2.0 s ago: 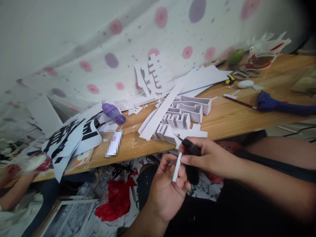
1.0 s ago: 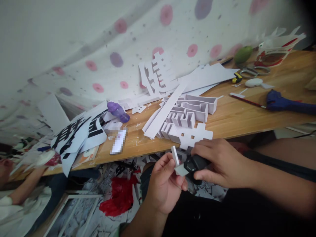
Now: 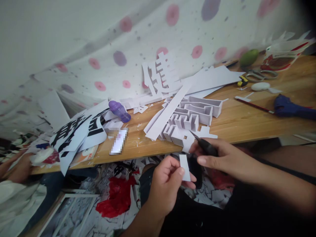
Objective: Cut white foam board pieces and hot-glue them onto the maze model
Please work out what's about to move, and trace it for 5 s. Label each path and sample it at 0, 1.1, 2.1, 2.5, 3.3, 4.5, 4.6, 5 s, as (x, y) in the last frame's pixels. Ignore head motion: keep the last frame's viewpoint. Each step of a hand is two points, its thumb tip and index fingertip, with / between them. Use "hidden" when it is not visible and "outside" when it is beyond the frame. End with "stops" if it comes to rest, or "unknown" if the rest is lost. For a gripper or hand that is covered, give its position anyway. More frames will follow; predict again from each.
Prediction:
small white foam board piece: (185, 167) (185, 168) (181, 165) (181, 164) (186, 175) (176, 172) stops
black utility knife: (207, 147) (203, 146) (201, 159) (200, 161) (201, 151) (194, 165) (193, 162) (192, 170)
left hand: (186, 167)/(186, 173) (185, 169)/(185, 175) (181, 167)/(180, 157) (180, 163)/(183, 162) (185, 172)/(182, 177) (175, 167)/(174, 159) stops
right hand: (196, 158)/(195, 156) (192, 156)/(191, 156) (188, 174)/(193, 176) (187, 178)/(194, 175) (185, 164)/(188, 162) (186, 178)/(193, 165) (186, 177)/(193, 165) (185, 185)/(193, 169)

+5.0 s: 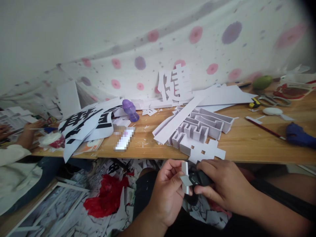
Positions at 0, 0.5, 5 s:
small white foam board piece: (185, 177) (188, 183) (172, 191)
black utility knife: (200, 179) (204, 163) (211, 170)
left hand: (185, 172)/(183, 166) (186, 176)/(185, 170) (174, 186)/(169, 182)
right hand: (195, 191)/(200, 179) (197, 173)/(204, 170) (202, 177)/(202, 176)

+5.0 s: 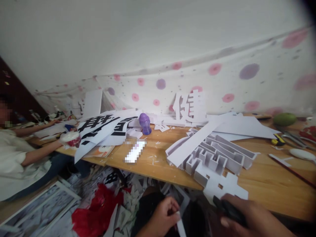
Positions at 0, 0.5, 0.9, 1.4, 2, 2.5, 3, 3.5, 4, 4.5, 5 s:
small white foam board piece: (181, 226) (211, 207) (216, 212) (224, 227) (222, 231) (221, 230) (216, 224) (213, 212) (217, 217) (222, 224) (224, 224)
black utility knife: (232, 212) (233, 212) (254, 212) outside (240, 230) (239, 229) (238, 214) (244, 221) (242, 224) (238, 221) (233, 225)
left hand: (183, 220)/(178, 213) (208, 203)/(203, 201) (212, 202)/(216, 216) (218, 213)/(225, 229) (218, 217)/outside (215, 216)/(227, 234) (213, 212)/(218, 231) (211, 206)/(210, 221) (205, 197)/(209, 213) (225, 218)/(215, 204) (225, 221)/(215, 205)
right hand: (220, 218)/(221, 216) (213, 210)/(218, 220) (245, 219)/(233, 203) outside/(238, 235) outside/(237, 227) outside/(235, 233) (236, 220)/(238, 226) (231, 229)/(232, 233) (227, 227)/(232, 234) (233, 222)/(235, 224) (237, 226)/(233, 224)

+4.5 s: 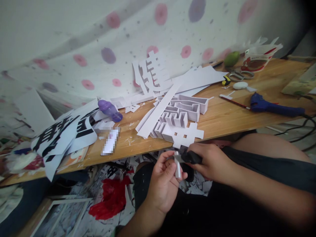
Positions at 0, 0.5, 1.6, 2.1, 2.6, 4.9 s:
small white foam board piece: (177, 167) (177, 166) (176, 169) (178, 173) (185, 175) (174, 164)
black utility knife: (192, 157) (190, 161) (188, 163) (192, 151) (196, 151) (202, 112)
left hand: (177, 162)/(173, 155) (176, 165)/(172, 156) (173, 166)/(171, 157) (175, 170)/(173, 161) (185, 173)/(183, 165) (173, 165)/(176, 165)
right hand: (189, 159)/(190, 160) (193, 160)/(191, 160) (190, 163)/(189, 162) (187, 154)/(191, 157) (183, 154)/(189, 158) (177, 167)/(170, 160)

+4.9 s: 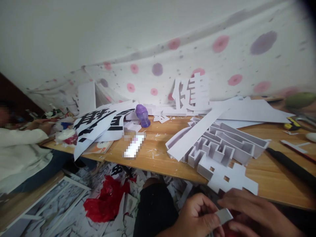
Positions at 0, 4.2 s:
small white foam board piece: (221, 218) (204, 180)
left hand: (221, 218)/(214, 215) (197, 175)/(197, 185)
right hand: (230, 228)/(217, 209) (274, 233)/outside

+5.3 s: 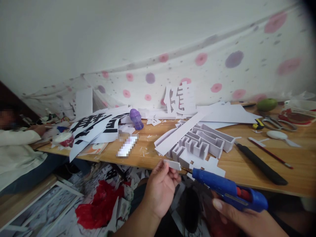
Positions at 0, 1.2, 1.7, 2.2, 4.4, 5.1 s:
small white foam board piece: (172, 165) (167, 166) (173, 171) (187, 166) (188, 167) (188, 168)
blue hot glue gun: (230, 188) hidden hidden (292, 179) hidden (223, 173)
left hand: (167, 161)/(168, 168) (162, 163)/(161, 169) (169, 167)/(166, 172) (188, 167)/(189, 169) stops

